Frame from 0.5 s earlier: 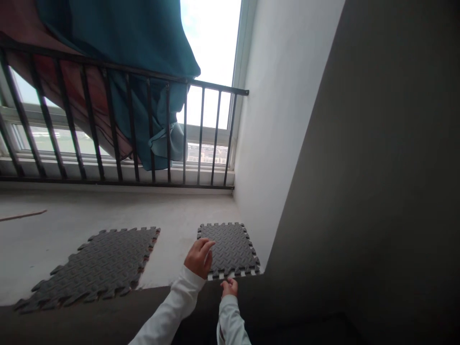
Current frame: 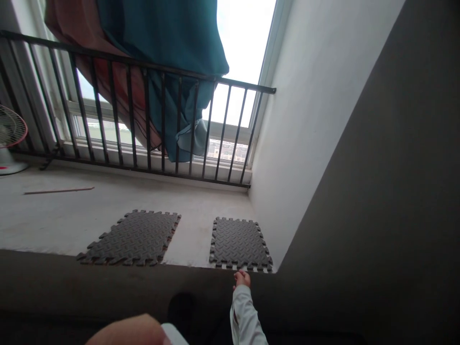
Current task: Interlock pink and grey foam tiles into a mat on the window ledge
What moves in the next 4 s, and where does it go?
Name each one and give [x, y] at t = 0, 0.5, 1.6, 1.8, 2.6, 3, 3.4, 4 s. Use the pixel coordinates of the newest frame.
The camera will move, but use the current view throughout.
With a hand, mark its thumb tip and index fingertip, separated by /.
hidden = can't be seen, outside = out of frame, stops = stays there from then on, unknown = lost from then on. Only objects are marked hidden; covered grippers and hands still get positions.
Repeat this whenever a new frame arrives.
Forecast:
grey foam tile: [137, 237] [137, 237] [139, 236] [159, 241] [198, 241] [188, 234] [186, 235] [187, 239]

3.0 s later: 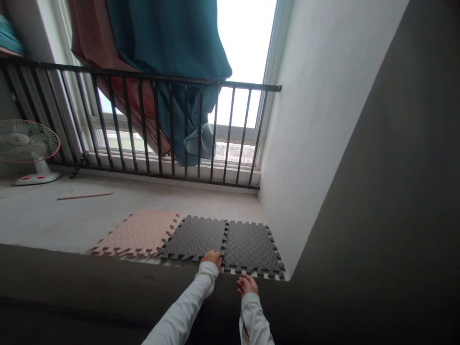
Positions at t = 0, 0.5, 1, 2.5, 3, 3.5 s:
left hand: [221, 258]/[221, 259] [216, 264]/[218, 263] [224, 262]/[223, 261] [219, 262]/[220, 258] [221, 254]/[222, 246] [225, 241]/[225, 231]
right hand: [239, 273]/[241, 275] [237, 274]/[240, 275] [239, 275]/[240, 272] [251, 266]/[262, 256] unknown

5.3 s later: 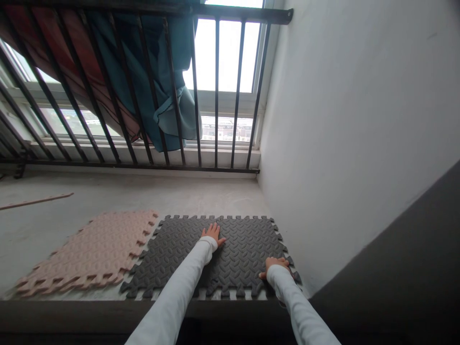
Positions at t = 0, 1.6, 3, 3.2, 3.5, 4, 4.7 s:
pink foam tile: [95, 249] [99, 247] [214, 256] [215, 257] [221, 251] [236, 224] [239, 210]
left hand: [225, 238]/[219, 226] [128, 263]/[124, 267] [175, 319]/[188, 286] [168, 298]/[181, 282] [185, 284]/[194, 275] [213, 253]/[218, 247] unknown

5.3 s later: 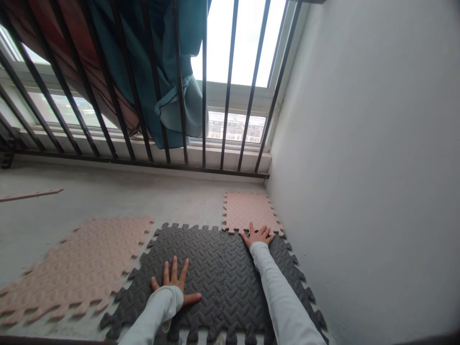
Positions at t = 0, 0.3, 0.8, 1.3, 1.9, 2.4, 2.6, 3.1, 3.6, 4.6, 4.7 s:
right hand: [241, 232]/[254, 223] [240, 229]/[253, 221] [240, 229]/[253, 221] [240, 229]/[252, 221] [232, 233]/[240, 225] [221, 236]/[230, 225] [226, 234]/[233, 225] [258, 234]/[269, 229] [260, 239]/[273, 232] [254, 259]/[262, 239] [253, 259]/[262, 239]

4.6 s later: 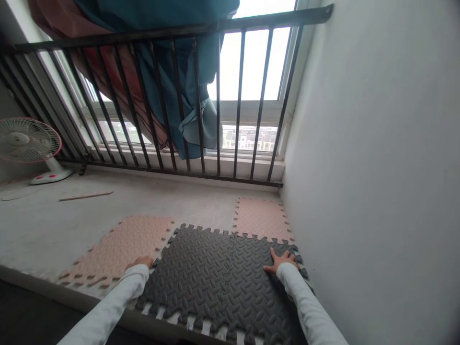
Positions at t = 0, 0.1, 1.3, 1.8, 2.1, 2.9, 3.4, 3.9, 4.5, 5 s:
pink foam tile: [126, 248] [124, 248] [213, 212] stops
left hand: [148, 263]/[152, 266] [147, 259]/[153, 262] [235, 226]/[238, 228] [238, 236]/[238, 228] [238, 237]/[236, 227] [225, 234]/[224, 231] [226, 237]/[225, 230] [216, 231]/[215, 229] [207, 229]/[206, 228] [206, 231]/[206, 229]

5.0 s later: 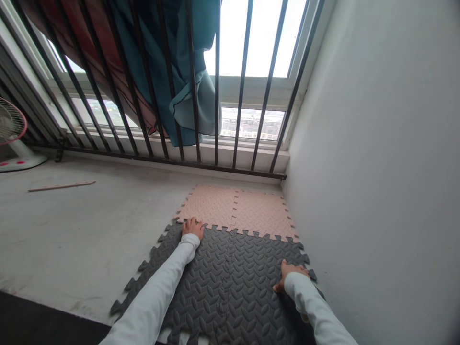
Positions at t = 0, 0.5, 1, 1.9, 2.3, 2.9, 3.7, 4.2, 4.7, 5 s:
left hand: [202, 227]/[202, 224] [195, 229]/[195, 221] [186, 227]/[184, 218] [190, 237]/[186, 223] unknown
right hand: [277, 291]/[283, 261] [275, 290]/[284, 258] [275, 288]/[284, 257] [275, 289]/[285, 257] [260, 263]/[266, 243] [224, 211]/[234, 203] [224, 203]/[235, 195] [225, 197]/[235, 191] [229, 209]/[230, 204] [223, 222]/[232, 212]

